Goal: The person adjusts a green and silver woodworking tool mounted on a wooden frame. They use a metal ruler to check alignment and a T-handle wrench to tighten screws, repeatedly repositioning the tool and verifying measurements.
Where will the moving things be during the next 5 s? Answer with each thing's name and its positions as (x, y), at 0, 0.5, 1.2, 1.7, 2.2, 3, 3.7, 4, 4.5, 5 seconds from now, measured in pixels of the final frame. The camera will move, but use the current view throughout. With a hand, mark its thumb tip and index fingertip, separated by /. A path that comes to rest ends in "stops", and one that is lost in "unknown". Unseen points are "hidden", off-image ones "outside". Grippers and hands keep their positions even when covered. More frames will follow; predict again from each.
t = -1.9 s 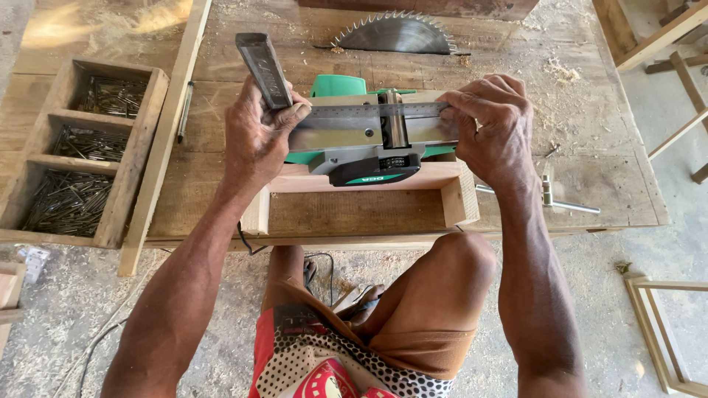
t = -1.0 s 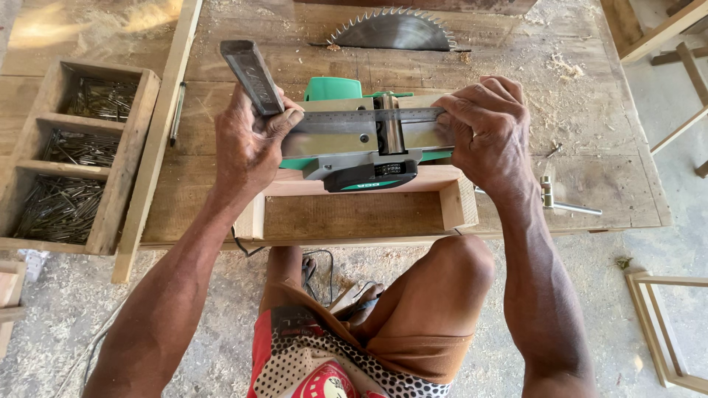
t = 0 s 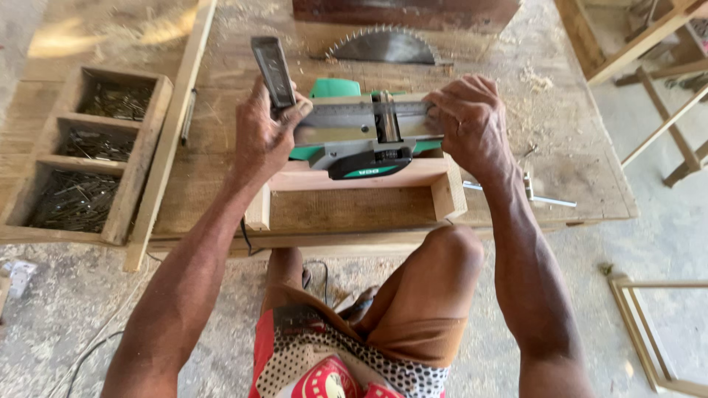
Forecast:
metal try square: (346, 109) (346, 102) (350, 95) (352, 98) (351, 98) (353, 99) (353, 98) (353, 96) (353, 97) (359, 130)
left hand: (307, 101)/(295, 83) (308, 95)/(300, 88) (313, 90)/(301, 81) (313, 92)/(304, 80) (312, 92)/(301, 77) (314, 91)/(303, 77) (312, 90)/(302, 74) (312, 89)/(303, 72) (312, 86)/(301, 76) (313, 125)/(304, 114)
right hand: (438, 102)/(431, 104) (436, 97)/(432, 96) (444, 92)/(432, 86) (437, 95)/(430, 94) (443, 93)/(433, 81) (395, 176)/(395, 159) (393, 173)/(397, 159) (392, 172)/(397, 157) (391, 173)/(399, 156) (389, 168)/(396, 155)

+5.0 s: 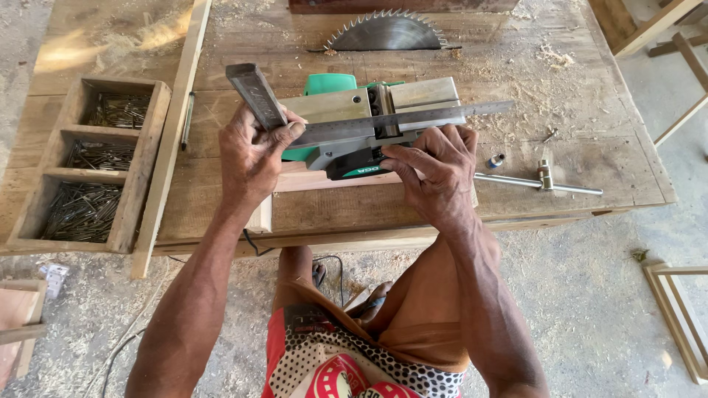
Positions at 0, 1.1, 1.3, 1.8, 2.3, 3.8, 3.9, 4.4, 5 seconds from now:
metal try square: (347, 126) (348, 127) (348, 127) (348, 128) (349, 127) (338, 86) stops
left hand: (299, 125)/(288, 115) (301, 125)/(288, 115) (300, 126)/(289, 116) (299, 126)/(287, 117) (299, 127)/(290, 117) (293, 84)/(283, 75) stops

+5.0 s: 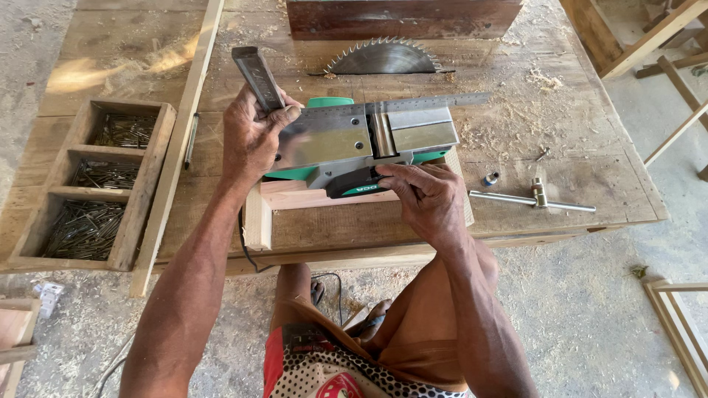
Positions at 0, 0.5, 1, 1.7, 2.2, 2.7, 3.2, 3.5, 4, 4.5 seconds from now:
right hand: (385, 178)/(381, 167) (383, 179)/(384, 167) (384, 179)/(379, 168) (380, 179)/(384, 166) (384, 177)/(380, 166) (397, 161)/(393, 159) (416, 100)/(414, 102) (418, 99)/(415, 101) (388, 179)/(394, 164) (384, 182)/(380, 169)

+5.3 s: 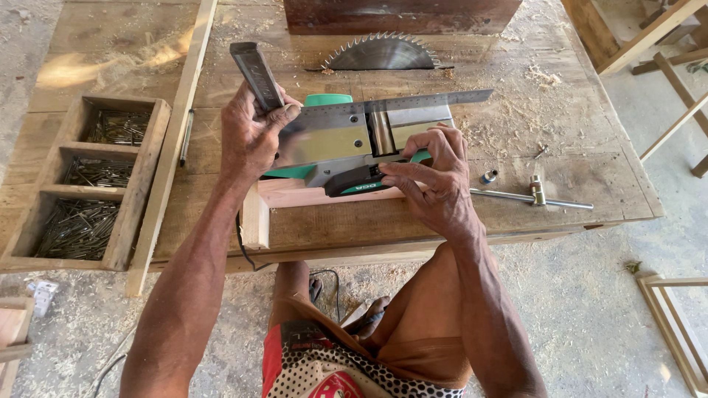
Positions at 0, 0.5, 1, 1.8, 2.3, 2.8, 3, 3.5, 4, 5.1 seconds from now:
metal try square: (337, 109) (347, 106) (342, 122) (332, 149) (335, 148) (333, 148) (334, 148) (319, 146) (296, 59) (296, 103)
T-handle socket wrench: (538, 198) (538, 198) (538, 198) (538, 198) (538, 198) (538, 198) (538, 198) (538, 198) (538, 198) (520, 190)
planer's steel cutter drum: (381, 130) (389, 128) (377, 128) (370, 131) (373, 130) (372, 130) (371, 130) (364, 128) (331, 106) (331, 106)
right hand: (383, 182)/(385, 168) (386, 179)/(395, 165) (385, 177)/(389, 171) (376, 180)/(385, 170) (381, 177)/(383, 171) (378, 178)/(380, 169) (378, 179)/(386, 169) (385, 173)/(386, 168) (498, 182)/(506, 167) (520, 203)/(516, 197)

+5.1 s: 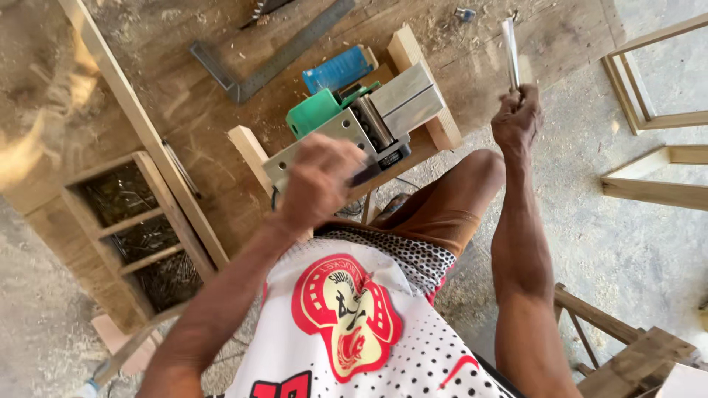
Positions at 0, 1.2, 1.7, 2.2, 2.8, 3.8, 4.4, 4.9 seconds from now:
T-handle socket wrench: (515, 86) (364, 94) (366, 108) (368, 118) (383, 119) (381, 106) (385, 110) (388, 115)
left hand: (346, 158)/(352, 153) (374, 184)/(393, 163) (377, 184)/(394, 163) (379, 186)/(395, 166) (380, 189)/(394, 167) (380, 187)/(389, 171) (397, 168)/(406, 170) (360, 134)/(363, 139)
right hand: (517, 98)/(512, 92) (377, 98)/(367, 86) (382, 111)/(370, 102) (388, 120)/(366, 110) (400, 120)/(378, 131) (371, 114)/(380, 124) (376, 115)/(385, 89) (391, 125)/(394, 110)

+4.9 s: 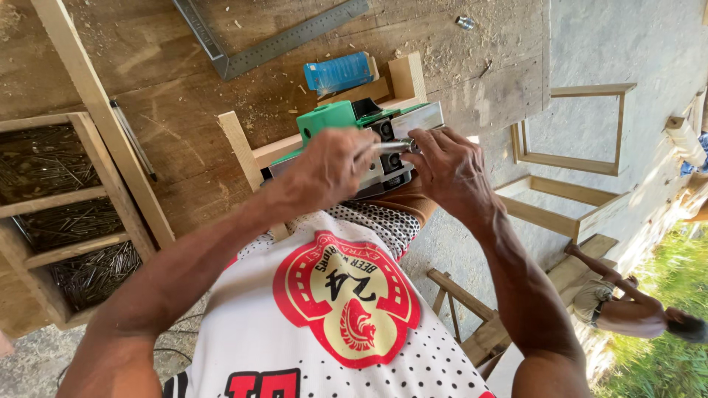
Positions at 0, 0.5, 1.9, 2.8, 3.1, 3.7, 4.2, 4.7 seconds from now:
T-handle socket wrench: (407, 146) (409, 141) (403, 132) (399, 136) (405, 129) (410, 132) (405, 122) (399, 109)
left hand: (372, 157)/(372, 160) (376, 136)/(374, 115) (383, 152)/(370, 117) (382, 168)/(376, 133) (395, 193)/(392, 161) (377, 168)/(379, 162) (386, 85)/(390, 44) (438, 50)/(431, 57)
right hand: (405, 154)/(411, 140) (396, 143)/(391, 140) (395, 140)/(396, 125) (385, 136)/(391, 141) (394, 130)/(414, 88) (398, 137)/(415, 112) (396, 130)/(410, 110) (386, 110)/(375, 121)

